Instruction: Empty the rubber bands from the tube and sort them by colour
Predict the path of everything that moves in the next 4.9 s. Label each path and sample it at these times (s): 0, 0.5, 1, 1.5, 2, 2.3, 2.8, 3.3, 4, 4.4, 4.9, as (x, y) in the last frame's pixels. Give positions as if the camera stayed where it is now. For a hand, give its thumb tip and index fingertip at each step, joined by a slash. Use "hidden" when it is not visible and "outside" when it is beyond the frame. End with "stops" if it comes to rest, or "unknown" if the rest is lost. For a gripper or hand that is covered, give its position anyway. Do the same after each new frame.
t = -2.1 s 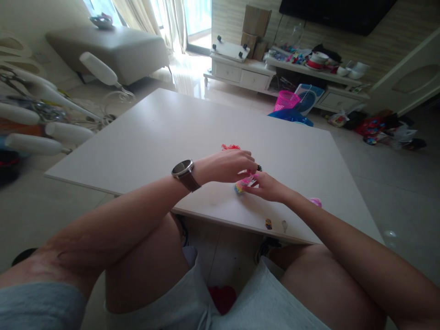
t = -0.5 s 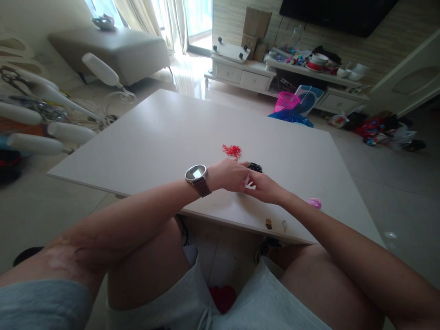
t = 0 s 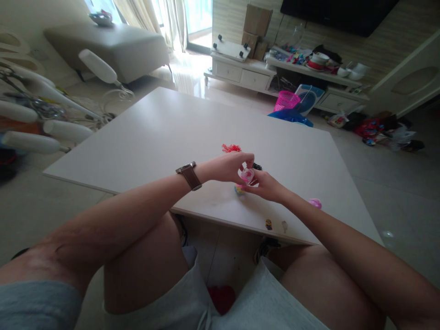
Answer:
clear plastic tube: (244, 182) (241, 180) (244, 182) (236, 170) (239, 174) (240, 174) (240, 173) (241, 163) (240, 168) stops
left hand: (247, 183)/(250, 174) (242, 184)/(246, 174) (243, 187)/(247, 181) (240, 176)/(240, 170) (241, 179)/(243, 174) (244, 179)/(243, 174) (246, 178)/(242, 173) (243, 171)/(243, 165) (238, 175)/(238, 172) (237, 175)/(240, 171) (241, 177)/(242, 174)
right hand: (240, 188)/(242, 182) (263, 170)/(263, 168) (257, 170)/(255, 170) (259, 162)/(261, 161) (253, 168)/(251, 168) (253, 169)/(254, 170) (258, 163)/(258, 168) (262, 170)/(261, 167) (260, 168)/(258, 168) (258, 170)/(258, 170) (254, 169)/(254, 170)

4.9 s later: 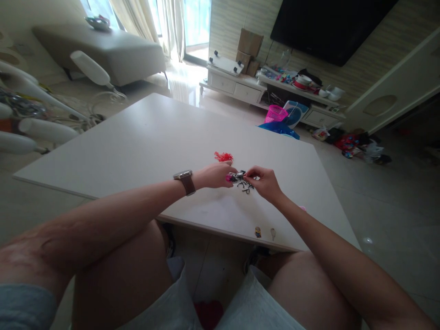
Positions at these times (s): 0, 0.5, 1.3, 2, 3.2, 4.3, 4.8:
clear plastic tube: (230, 178) (231, 176) (232, 172) (232, 172) (235, 178) (236, 173) (228, 166)
left hand: (231, 185)/(233, 182) (232, 184)/(234, 178) (237, 181)/(234, 176) (237, 181)/(236, 176) (240, 185)/(240, 181) (241, 182)/(238, 175) (233, 171)/(231, 165)
right hand: (244, 177)/(245, 178) (244, 176)/(244, 176) (249, 172)/(249, 170) (247, 172)/(248, 168) (236, 187)/(233, 182) (257, 165)/(252, 170) (231, 192)/(230, 194)

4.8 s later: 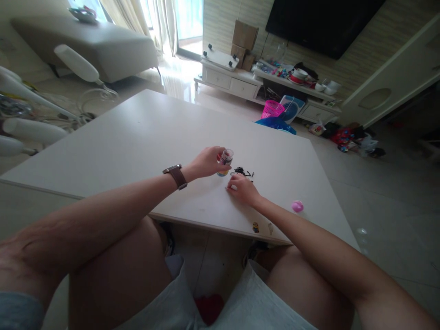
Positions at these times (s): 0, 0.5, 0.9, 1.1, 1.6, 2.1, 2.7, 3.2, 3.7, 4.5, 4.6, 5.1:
clear plastic tube: (225, 162) (226, 165) (227, 167) (227, 167) (228, 167) (228, 168) (227, 172) (228, 172) (228, 164) (228, 170) (228, 171) (229, 175)
left hand: (230, 168)/(228, 162) (231, 171)/(231, 165) (231, 173)/(232, 167) (230, 174)/(230, 170) (231, 176)/(229, 171) (230, 176)/(228, 172) (227, 180)/(226, 178) (230, 180)/(227, 178) (232, 171)/(233, 164) unknown
right hand: (228, 189)/(228, 191) (258, 171)/(255, 169) (252, 171)/(248, 170) (248, 176)/(245, 173) (244, 186)/(245, 179) (244, 183)/(242, 185) (242, 172)/(240, 174) (242, 172)/(240, 173) (251, 185)/(254, 180) (242, 181)/(243, 181) (243, 174)/(245, 173) (242, 174)/(239, 175)

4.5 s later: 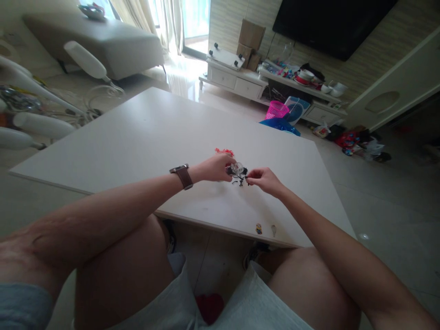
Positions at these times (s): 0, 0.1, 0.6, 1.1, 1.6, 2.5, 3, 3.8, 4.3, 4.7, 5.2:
clear plastic tube: (232, 170) (232, 171) (233, 175) (233, 174) (233, 172) (231, 167) (230, 172) (233, 173) (235, 175) (236, 177) (221, 160)
bunch of black rubber bands: (242, 177) (245, 174) (243, 173) (242, 173) (239, 172) (241, 172) (243, 170) (239, 171) (237, 174) (237, 176) (223, 157)
right hand: (246, 181)/(247, 181) (248, 174)/(249, 174) (246, 174)/(243, 175) (249, 171)/(249, 171) (248, 171)/(243, 173) (244, 182)/(242, 184) (246, 171)/(249, 170) (245, 171)/(244, 172) (235, 182)/(233, 180) (240, 177)/(239, 180) (242, 182)/(238, 179)

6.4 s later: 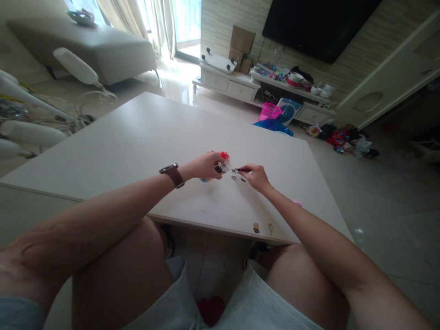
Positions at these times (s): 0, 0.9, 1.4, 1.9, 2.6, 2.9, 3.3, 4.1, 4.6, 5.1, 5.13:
clear plastic tube: (218, 170) (222, 175) (223, 175) (225, 174) (226, 176) (226, 175) (229, 176) (223, 162) (226, 161) (223, 165) (222, 166)
bunch of black rubber bands: (219, 169) (227, 174) (229, 172) (229, 172) (228, 174) (228, 174) (230, 175) (224, 160) (226, 160) (223, 165) (222, 166)
left hand: (219, 176)/(219, 173) (225, 183)/(223, 179) (229, 182)/(226, 178) (229, 182)/(229, 178) (230, 183)/(227, 179) (231, 181)/(227, 179) (233, 184)/(232, 181) (228, 168)/(226, 163) (231, 169)/(230, 163) (226, 172)/(225, 168) (225, 173)/(224, 169)
right hand: (238, 172)/(237, 171) (233, 173)/(232, 174) (237, 171)/(238, 172) (240, 173)/(238, 174) (236, 177)/(231, 178) (232, 180)/(228, 179) (229, 182)/(228, 182) (242, 178)/(241, 180) (236, 173)/(234, 175) (237, 167)/(238, 167) (238, 165)/(240, 165)

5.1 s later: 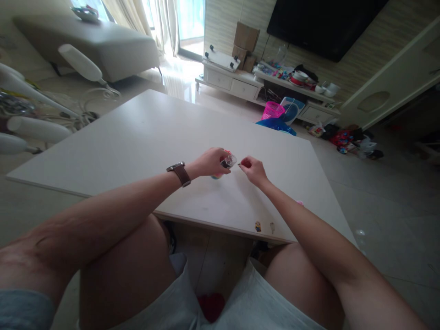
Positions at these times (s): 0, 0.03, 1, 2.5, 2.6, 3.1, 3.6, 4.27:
clear plastic tube: (225, 164) (224, 165) (227, 168) (238, 177) (237, 177) (237, 179) (239, 179) (235, 177)
bunch of black rubber bands: (225, 164) (224, 165) (229, 167) (239, 173) (238, 174) (238, 175) (241, 175) (237, 173)
bunch of red rubber bands: (224, 155) (224, 155) (224, 155) (224, 155) (224, 155) (229, 156) (233, 156) (273, 155)
left hand: (228, 171)/(227, 167) (227, 172)/(227, 168) (233, 175)/(232, 171) (217, 157)/(220, 152) (220, 159)/(221, 153) (219, 155)/(220, 156) (221, 156)/(222, 159) (238, 162)/(238, 169)
right hand: (239, 166)/(240, 166) (240, 164)/(242, 165) (241, 166)/(237, 165) (238, 175)/(242, 161) (238, 177)/(240, 162) (237, 179)/(238, 164) (239, 179)/(241, 165) (234, 179)/(238, 161)

